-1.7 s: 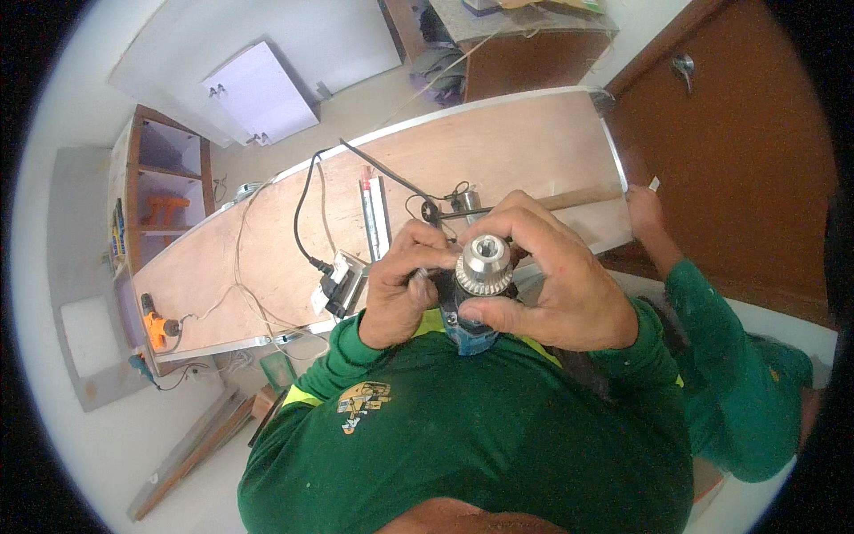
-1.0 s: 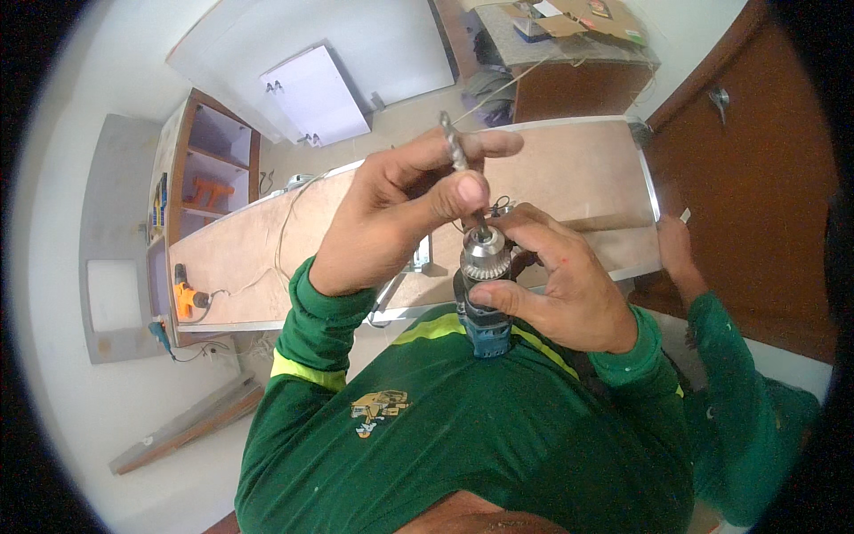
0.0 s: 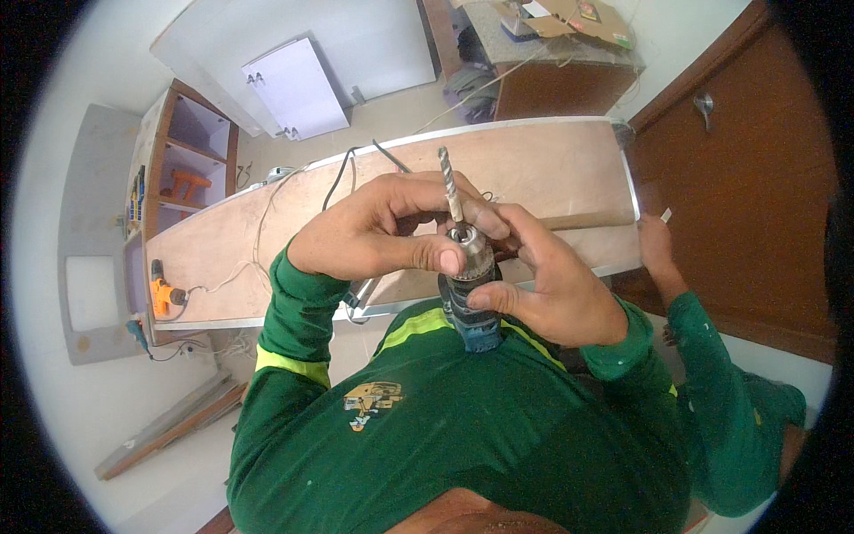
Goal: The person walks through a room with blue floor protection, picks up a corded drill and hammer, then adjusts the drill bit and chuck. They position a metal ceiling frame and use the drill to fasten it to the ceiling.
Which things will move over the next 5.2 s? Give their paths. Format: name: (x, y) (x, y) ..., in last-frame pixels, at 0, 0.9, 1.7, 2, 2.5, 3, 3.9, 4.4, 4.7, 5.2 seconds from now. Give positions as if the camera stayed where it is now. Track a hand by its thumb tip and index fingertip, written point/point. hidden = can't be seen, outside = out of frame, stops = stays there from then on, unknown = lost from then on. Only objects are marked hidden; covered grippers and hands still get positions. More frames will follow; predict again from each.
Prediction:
steel drill bit: (450, 184) (457, 183) (445, 172) (450, 171) (449, 177) (454, 164) (450, 170) (441, 164) (438, 159) (433, 168)
left hand: (464, 274)/(494, 233) (464, 213)/(494, 221) (455, 205)/(474, 215) (461, 202)/(472, 211) (459, 211)/(466, 225) (425, 173)/(480, 167) (448, 191)/(474, 201) (437, 188)/(465, 194) (433, 179)/(461, 186) (427, 190)/(458, 194)
right hand: (466, 303)/(472, 216) (444, 299)/(473, 215) (452, 286)/(489, 176) (448, 280)/(465, 189) (436, 280)/(474, 201) (449, 275)/(480, 216) (453, 295)/(474, 225) (448, 287)/(477, 197) (461, 276)/(470, 185) (445, 282)/(465, 177)

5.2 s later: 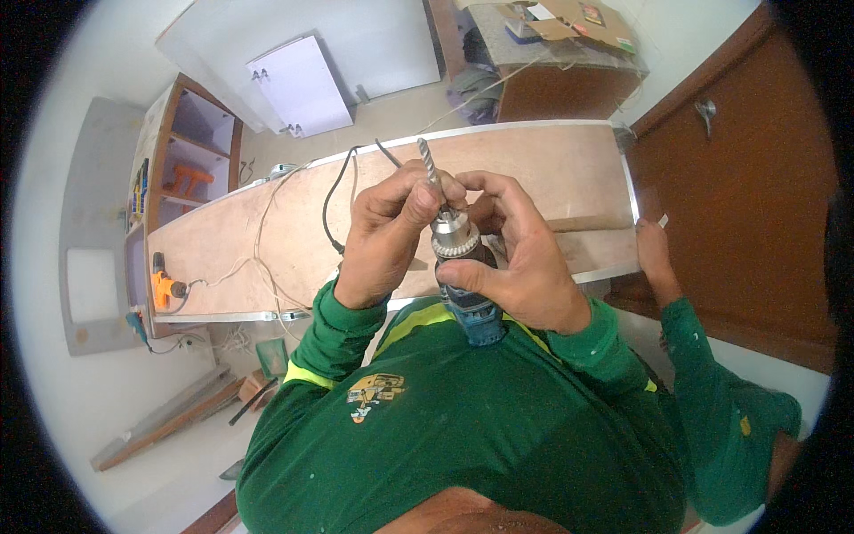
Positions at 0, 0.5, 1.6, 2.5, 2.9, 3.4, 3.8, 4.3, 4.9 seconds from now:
teal corded drill: (468, 286) (473, 277) (316, 246) (358, 296) (404, 296) (421, 304) (429, 306) (401, 304) (376, 302)
steel drill bit: (431, 170) (446, 154) (195, 141) (276, 160) (362, 129) (406, 129) (396, 129) (361, 148) (312, 168)
drill chuck key: hidden hidden hidden (501, 155) (416, 196) (441, 191) (447, 196) (458, 196) (377, 210)
left hand: (425, 190)/(456, 195) (463, 238)/(474, 189) (209, 189)/(254, 160) (303, 230)/(348, 204) (394, 231)/(417, 213) (414, 241)/(441, 215) (419, 232)/(421, 209) (385, 245)/(389, 219) (307, 242)/(365, 209)
right hand: (441, 280)/(463, 178) (515, 247)/(533, 190) (479, 226)/(462, 165) (509, 147)/(505, 156) (431, 205)/(417, 189) (471, 224)/(444, 223) (440, 201)/(446, 190) (467, 198)/(465, 189) (387, 237)/(375, 209)

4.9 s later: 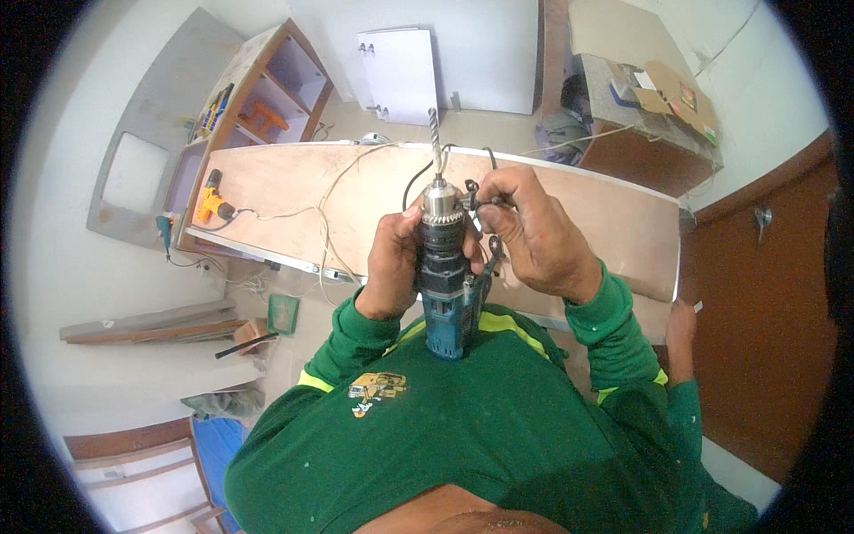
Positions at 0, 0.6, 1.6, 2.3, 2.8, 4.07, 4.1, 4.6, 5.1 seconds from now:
teal corded drill: (447, 280) (423, 245) (429, 236) (419, 248) (422, 274) (398, 288) (400, 287) (424, 265) (432, 274)
steel drill bit: (435, 140) (372, 108) (396, 92) (409, 89) (413, 116) (361, 167) (360, 167) (381, 155) (376, 166)
drill chuck key: (480, 199) (445, 144) (433, 135) (448, 139) (460, 174) (465, 173) (460, 173) (443, 181) (416, 184)
left hand: (407, 202)/(466, 195) (337, 143)/(408, 156) (361, 126)/(435, 154) (363, 124)/(450, 171) (397, 173)/(460, 181) (365, 226)/(419, 218) (355, 228)/(418, 220) (360, 176)/(407, 182) (357, 185)/(406, 192)
right hand: (480, 226)/(480, 197) (453, 152)/(452, 139) (445, 145)/(433, 125) (465, 153)/(442, 136) (464, 200)/(453, 183) (473, 174)/(477, 164) (468, 173)/(472, 161) (448, 190)/(451, 175) (425, 190)/(422, 179)

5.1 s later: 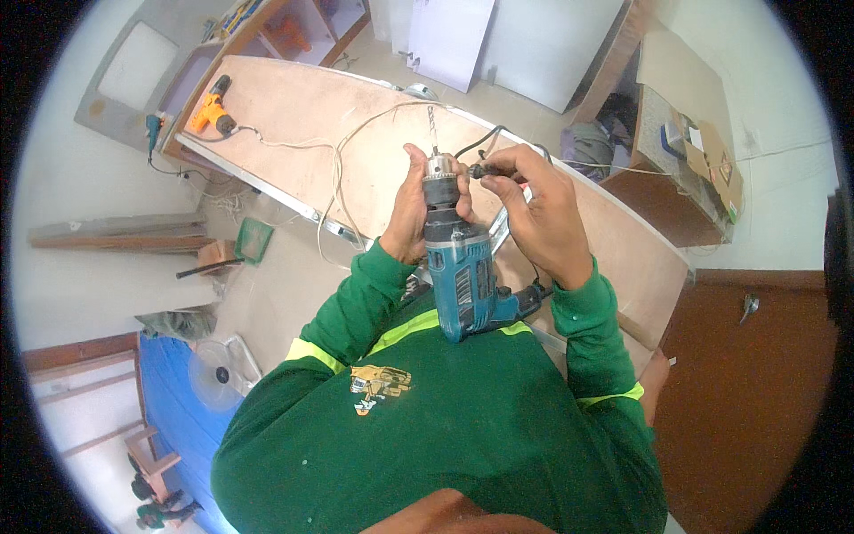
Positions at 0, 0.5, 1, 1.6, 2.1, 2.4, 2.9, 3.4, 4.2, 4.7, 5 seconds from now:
teal corded drill: (459, 267) (472, 272) (482, 280) (493, 314) (494, 303) (495, 297) (495, 288) (526, 315) (553, 228) (556, 197) (558, 193)
steel drill bit: (432, 128) (457, 126) (500, 119) (588, 172) (648, 244) (651, 252) (655, 267) (594, 208) (555, 71) (554, 49) (557, 47)
drill chuck key: (486, 171) (482, 171) (515, 169) (578, 231) (609, 318) (607, 310) (595, 352) (618, 322) (649, 272) stops
left hand: (402, 142)/(456, 168) (418, 140)/(488, 181) (477, 205)/(519, 157) (610, 257)/(583, 195) (620, 328)/(608, 257) (613, 314)/(608, 260) (605, 328)/(598, 288) (581, 230)/(586, 246) (533, 47)/(566, 95) (484, 26)/(575, 71) (484, 26)/(574, 71)
right hand: (493, 181)/(495, 168) (490, 184)/(482, 163) (533, 204)/(514, 184) (594, 256)/(599, 203) (580, 356)/(580, 245) (547, 327)/(571, 226) (538, 339)/(579, 251) (540, 302)/(608, 202) (525, 290)/(587, 229) (530, 267)/(597, 210) (535, 263)/(598, 208)

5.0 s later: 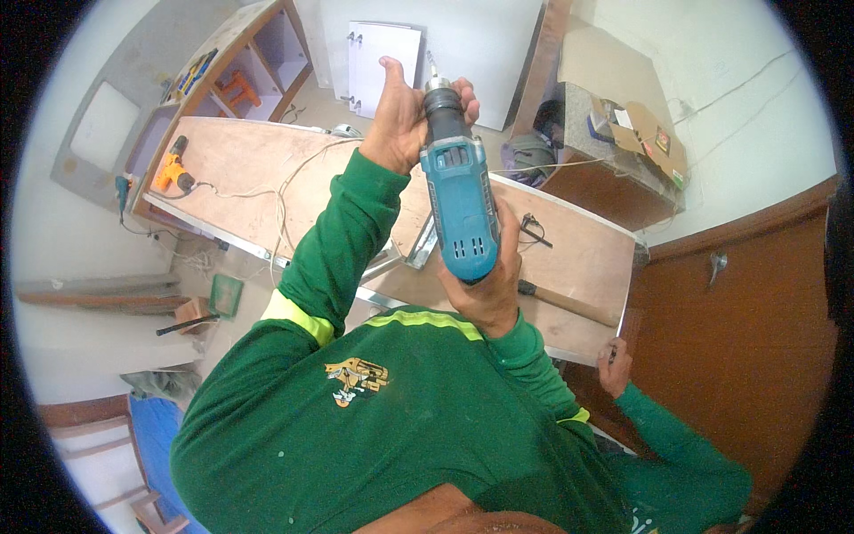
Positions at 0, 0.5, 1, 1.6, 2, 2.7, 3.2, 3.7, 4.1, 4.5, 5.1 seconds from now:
teal corded drill: (459, 191) (458, 186) (469, 181) (489, 152) (490, 150) (493, 155) (501, 182) (497, 214) (499, 221) (479, 216) (467, 222)
steel drill bit: (432, 64) (436, 57) (449, 53) (468, 45) (469, 48) (473, 49) (485, 46) (466, 50) (438, 82) (419, 96) (416, 102)
left hand: (378, 62)/(460, 81) (384, 54)/(464, 77) (392, 50)/(473, 70) (410, 44)/(482, 64) (412, 46)/(481, 67) (415, 46)/(485, 65) (465, 103)/(510, 126) (469, 217)/(514, 144) (466, 228)/(496, 164) (433, 205)/(478, 162) (458, 189)/(471, 172)
right hand: (447, 258)/(495, 194) (444, 252)/(493, 192) (454, 250)/(503, 189) (476, 217)/(521, 162) (477, 216)/(518, 160) (476, 218)/(529, 164) (479, 253)/(539, 187) (482, 272)/(539, 218) (487, 288)/(536, 220) (475, 285)/(519, 211) (464, 290)/(504, 214)

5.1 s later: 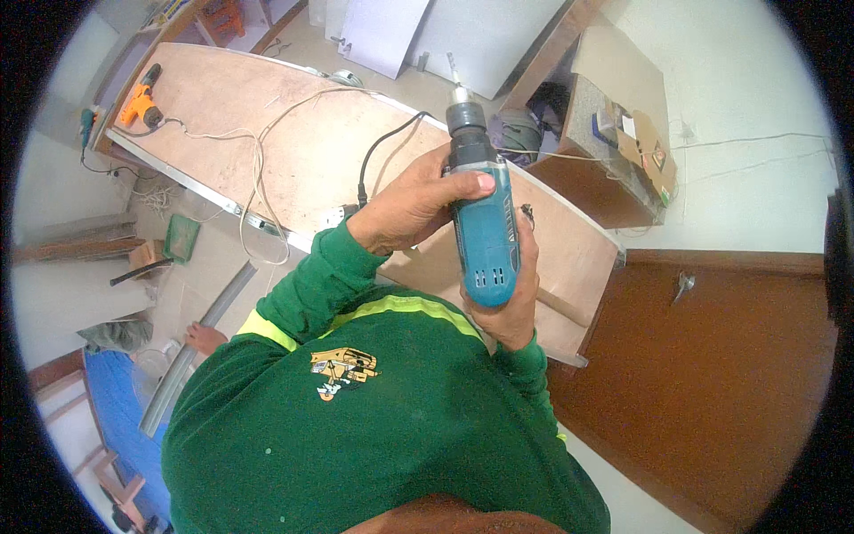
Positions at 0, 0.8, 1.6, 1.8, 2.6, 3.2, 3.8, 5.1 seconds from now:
teal corded drill: (483, 214) (492, 217) (494, 214) (497, 213) (512, 210) (498, 215) (411, 242) (457, 279)
steel drill bit: (454, 69) (456, 69) (462, 72) (462, 73) (472, 71) (465, 72) (402, 76) (528, 146)
drill chuck key: hidden hidden hidden hidden hidden hidden (543, 221) (526, 241)
left hand: (489, 182)/(494, 159) (482, 217)/(505, 158) (491, 215)/(508, 161) (495, 214)/(510, 164) (518, 214)/(526, 168) (496, 149)/(515, 164) (364, 125)/(428, 154) (479, 230)/(507, 211)
right hand: (462, 281)/(522, 213) (473, 287)/(533, 213) (477, 287)/(533, 214) (481, 284)/(534, 215) (488, 281)/(548, 217) (480, 282)/(538, 215) (433, 301)/(460, 243) (528, 261)/(546, 234)

